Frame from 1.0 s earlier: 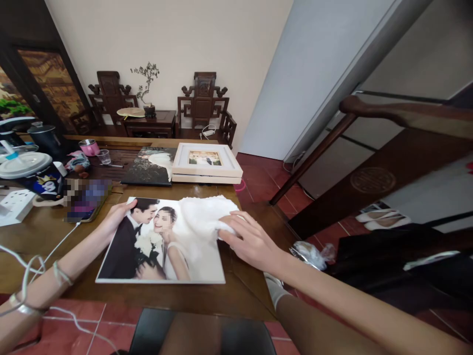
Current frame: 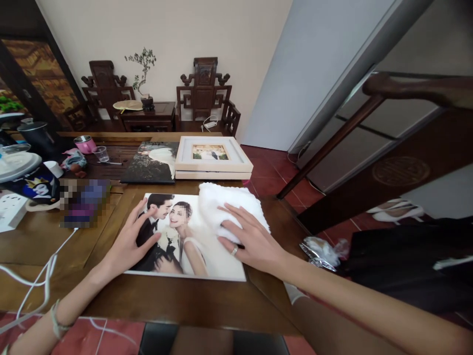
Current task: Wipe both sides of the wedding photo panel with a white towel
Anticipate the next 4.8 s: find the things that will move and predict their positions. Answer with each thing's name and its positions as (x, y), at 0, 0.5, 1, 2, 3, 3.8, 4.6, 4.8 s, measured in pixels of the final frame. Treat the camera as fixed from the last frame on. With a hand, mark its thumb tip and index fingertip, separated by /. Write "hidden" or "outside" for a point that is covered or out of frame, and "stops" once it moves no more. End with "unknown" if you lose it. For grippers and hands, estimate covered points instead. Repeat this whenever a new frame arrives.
white towel: (232, 210) (230, 214) (215, 257) (206, 236) (221, 209) (214, 234) (194, 233) (193, 198)
left hand: (159, 233)/(159, 210) (156, 238)/(157, 216) (151, 231)/(157, 214) (157, 231)/(159, 211) (156, 230)/(158, 211) (155, 230)/(159, 212) (151, 228)/(157, 210) (151, 227)/(157, 209)
right hand: (224, 238)/(218, 231) (235, 235)/(215, 224) (218, 302)/(184, 293) (223, 270)/(182, 263) (244, 232)/(208, 227) (238, 264)/(197, 263) (208, 268)/(174, 265) (191, 220)/(171, 216)

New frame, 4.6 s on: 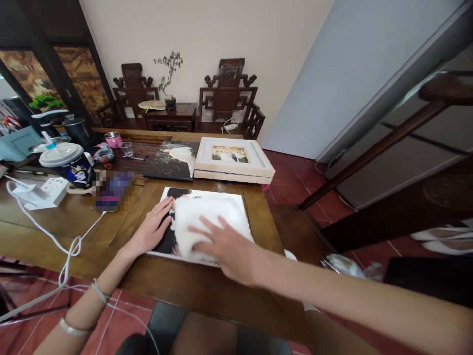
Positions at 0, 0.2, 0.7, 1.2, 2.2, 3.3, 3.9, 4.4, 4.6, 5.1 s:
white towel: (211, 226) (212, 194) (209, 247) (190, 222) (204, 192) (239, 193) (235, 229) (240, 241) (229, 273) (226, 200)
left hand: (172, 217)/(177, 202) (172, 216)/(177, 201) (170, 216)/(178, 202) (151, 203)/(162, 189) (174, 217)/(178, 205) (178, 216)/(181, 203) (177, 216)/(181, 203) (175, 214)/(178, 199) stops
right hand: (223, 259)/(191, 252) (209, 214)/(190, 208) (217, 288)/(183, 277) (190, 248)/(166, 243) (205, 207)/(186, 203) (251, 210)/(220, 201) (253, 255)/(216, 250) (251, 283)/(211, 270) (241, 326)/(205, 319) (230, 222)/(202, 213)

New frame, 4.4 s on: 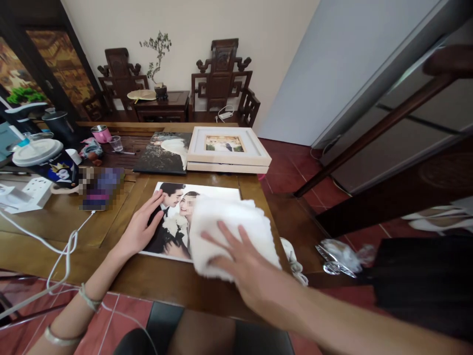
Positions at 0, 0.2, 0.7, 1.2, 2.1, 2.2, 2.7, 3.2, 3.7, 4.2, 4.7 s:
white towel: (234, 237) (223, 271) (219, 194) (204, 220) (205, 190) (203, 187) (204, 253) (182, 224) (218, 206) (190, 185) (236, 231)
left hand: (164, 212)/(167, 195) (165, 213)/(169, 197) (165, 213)/(167, 196) (163, 214)/(168, 200) (162, 214)/(169, 199) (161, 213)/(168, 199) (161, 213)/(168, 199) (143, 205)/(154, 187) (168, 216)/(172, 201) stops
right hand: (246, 281)/(204, 269) (236, 327)/(199, 322) (223, 217)/(194, 209) (207, 249)/(178, 240) (200, 210)/(181, 204) (198, 206)/(179, 199) (211, 297)/(175, 286) (177, 255)/(157, 255) (223, 234)/(192, 226) (192, 201)/(170, 199) (250, 273)/(211, 262)

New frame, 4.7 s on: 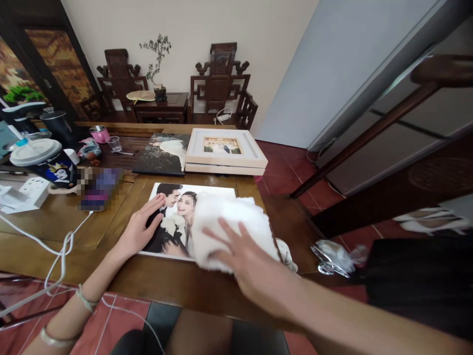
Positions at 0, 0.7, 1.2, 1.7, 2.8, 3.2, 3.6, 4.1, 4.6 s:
white towel: (233, 231) (237, 205) (225, 205) (231, 271) (211, 229) (212, 205) (201, 227) (194, 223) (210, 202)
right hand: (246, 272)/(209, 262) (246, 235)/(212, 223) (238, 231)/(205, 224) (246, 341)/(197, 309) (219, 263)/(185, 255) (206, 234)/(183, 222) (204, 262)/(172, 252) (187, 259)/(165, 246) (205, 230)/(182, 218)

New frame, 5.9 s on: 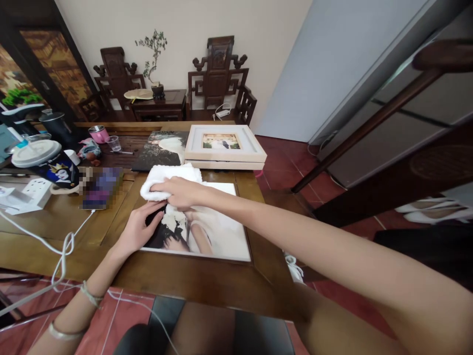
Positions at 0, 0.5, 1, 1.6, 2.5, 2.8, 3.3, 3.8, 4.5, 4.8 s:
white towel: (171, 181) (229, 185) (218, 232) (236, 260) (236, 265) (224, 200) (239, 236) (219, 191) (210, 223) (214, 184)
right hand: (173, 196)/(153, 196) (238, 204)/(209, 197) (233, 267)/(198, 265) (246, 317)/(205, 294) (245, 312)/(207, 302) (241, 223)/(207, 219) (244, 268)/(213, 271) (229, 214)/(201, 207) (216, 258)/(187, 250) (210, 205)/(195, 198)

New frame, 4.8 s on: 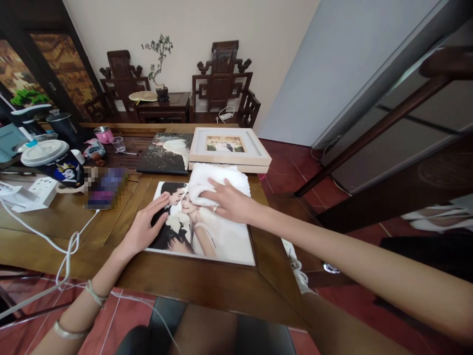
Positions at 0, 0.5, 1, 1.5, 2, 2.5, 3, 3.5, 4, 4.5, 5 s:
white towel: (219, 186) (209, 260) (206, 189) (204, 250) (181, 183) (236, 188) (230, 223) (236, 226) (229, 194) (230, 268) (234, 190)
right hand: (215, 207)/(199, 200) (207, 308)/(182, 296) (198, 211)/(183, 205) (215, 291)/(190, 287) (173, 196)/(163, 199) (233, 206)/(219, 206) (235, 253)/(211, 247) (234, 265)/(213, 254) (228, 215)/(213, 213) (227, 313)/(202, 297) (231, 215)/(217, 208)

